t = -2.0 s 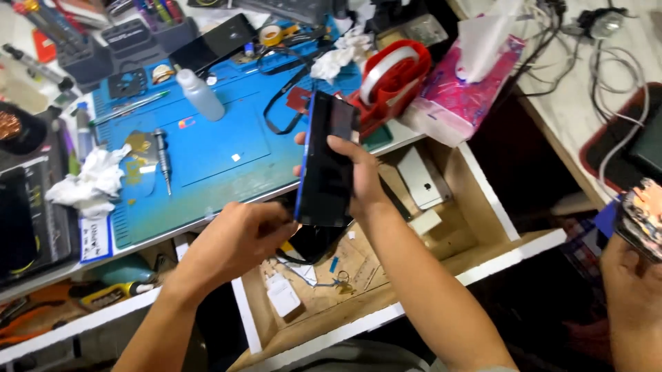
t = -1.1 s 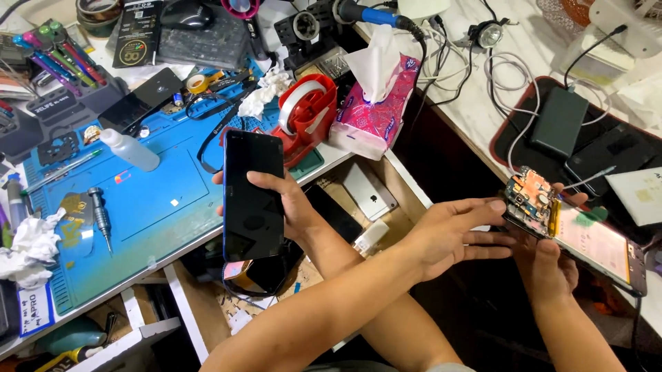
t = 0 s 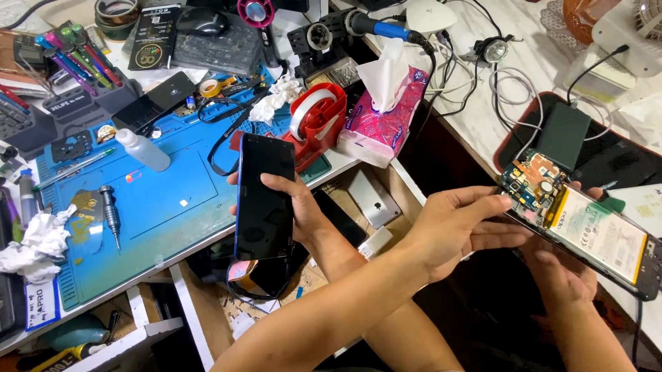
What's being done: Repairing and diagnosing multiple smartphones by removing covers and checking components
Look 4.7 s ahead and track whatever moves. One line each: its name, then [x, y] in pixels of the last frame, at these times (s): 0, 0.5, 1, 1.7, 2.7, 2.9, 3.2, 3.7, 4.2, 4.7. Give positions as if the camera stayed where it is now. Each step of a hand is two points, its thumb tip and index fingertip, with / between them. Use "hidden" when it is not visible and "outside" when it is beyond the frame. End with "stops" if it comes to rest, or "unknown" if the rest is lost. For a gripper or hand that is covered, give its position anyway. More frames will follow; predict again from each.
blue-edged smartphone with black screen: [265, 197] [262, 192] [274, 189] [278, 189] [285, 184] stops
opened phone with exposed battery and circuit board: [579, 222] [403, 199] [47, 249] [114, 213] [217, 150] [219, 145] [215, 145] [207, 151] stops
small translucent squeeze bottle: [145, 151] [145, 151] [145, 151] [145, 151] [145, 151] [145, 151] [145, 151] [110, 158] [102, 166] [118, 160]
left hand: [513, 203]/[516, 201] [348, 191]/[366, 182] [14, 286]/[30, 273] [89, 245]/[90, 243] [189, 173]/[194, 167] [185, 167]/[188, 164] [177, 157]/[182, 160] [160, 161]/[151, 168] [73, 181]/[82, 146] [83, 164]/[104, 152]
right hand: [252, 176]/[259, 161] [261, 177]/[243, 169] [274, 171]/[261, 163] [284, 168]/[262, 161] [291, 165]/[267, 156] [286, 165]/[263, 155] [287, 163]/[263, 155] [290, 162]/[267, 154] [286, 164]/[277, 142] [283, 167]/[275, 145]

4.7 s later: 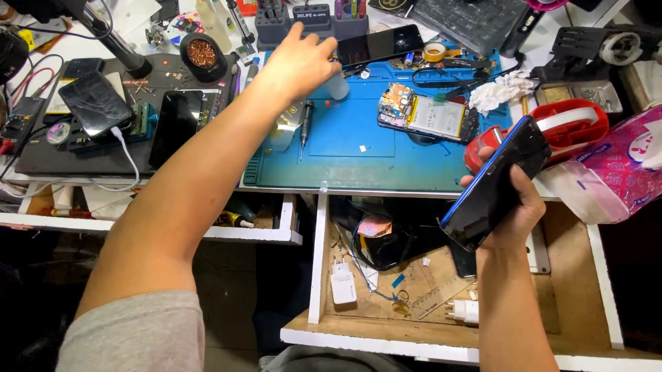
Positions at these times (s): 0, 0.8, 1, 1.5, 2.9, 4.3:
blue-edged smartphone with black screen: [494, 183] [498, 183] [494, 183] [483, 181] [476, 192] [468, 197]
small translucent squeeze bottle: [335, 84] [326, 87] [327, 86] [318, 70] stops
left hand: [313, 74]/[331, 71] [321, 75]/[325, 75] [317, 75]/[327, 72] [362, 151]/[369, 139] [393, 262]/[397, 258] [400, 314]/[399, 312]
right hand: [514, 169]/[507, 141] [516, 170]/[501, 147] [510, 170]/[501, 141] [497, 169]/[480, 147] [492, 178]/[475, 171] [483, 175]/[466, 148]

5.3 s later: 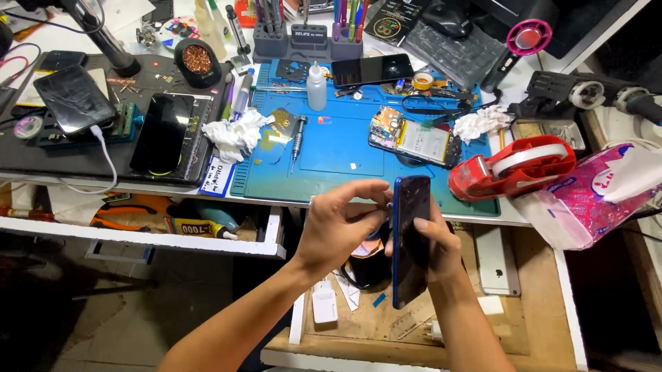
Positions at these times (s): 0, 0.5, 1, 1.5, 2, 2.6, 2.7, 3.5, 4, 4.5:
blue-edged smartphone with black screen: [411, 241] [414, 236] [412, 235] [415, 237] [405, 236] [424, 230] [430, 222] [406, 246] [418, 247] [417, 250]
key ring with SIM ejector and blue cord: [385, 210] [393, 220] [384, 199] [388, 193] [368, 202] [368, 215] [364, 226] [334, 198] [348, 234] [361, 230]
left hand: [384, 218]/[390, 187] [390, 219]/[388, 211] [374, 199]/[370, 197] [378, 199]/[377, 199] [364, 201]/[354, 204] [352, 223]/[340, 221] [347, 227]/[339, 229] [331, 187]/[325, 187] [378, 229]/[377, 237] [393, 219]/[390, 230]
right hand: [416, 226]/[407, 188] [421, 218]/[414, 192] [420, 220]/[417, 181] [422, 221]/[417, 181] [404, 226]/[409, 181] [433, 211]/[426, 189] [440, 206]/[434, 186] [408, 224]/[392, 188] [422, 220]/[402, 199] [420, 226]/[400, 204]

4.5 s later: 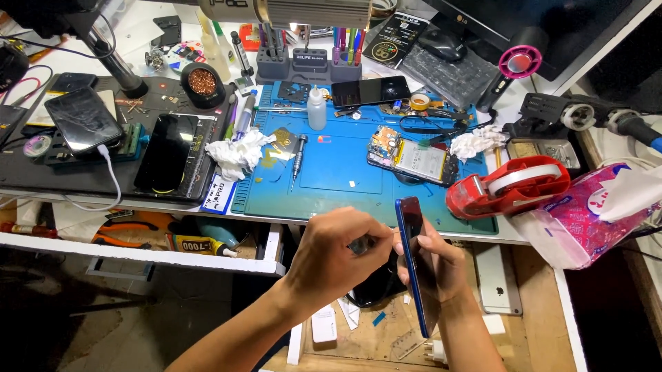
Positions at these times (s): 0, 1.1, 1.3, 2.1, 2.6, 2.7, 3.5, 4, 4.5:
blue-edged smartphone with black screen: [417, 266] [394, 264] [415, 246] [404, 242] [396, 240] [392, 240] [383, 245] stops
key ring with SIM ejector and blue cord: [360, 245] [338, 239] [340, 254] [348, 298] [352, 322] stops
left hand: [392, 235]/[389, 245] [363, 239]/[356, 250] [357, 260]/[361, 256] [378, 203]/[384, 205] [379, 195]/[376, 203] [378, 196]/[374, 203] [366, 191]/[362, 207] stops
right hand: [419, 241]/[400, 220] [392, 242]/[380, 217] [420, 231]/[420, 200] [405, 224]/[412, 194] [399, 218]/[409, 195] [398, 218]/[408, 198] [390, 224]/[395, 199] [391, 223]/[399, 198] [390, 220]/[396, 204]

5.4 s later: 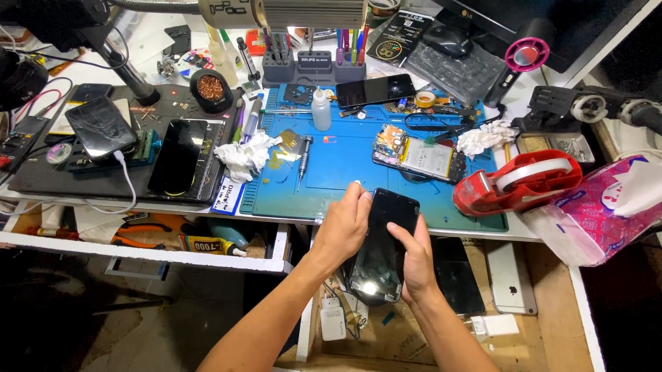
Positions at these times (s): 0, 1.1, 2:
blue-edged smartphone with black screen: [385, 244] [389, 242] [409, 234]
left hand: [366, 196]/[367, 206] [364, 191]/[366, 207] [347, 182]/[355, 181]
right hand: [390, 221]/[396, 205] [396, 219]/[401, 202] [419, 214]/[457, 180]

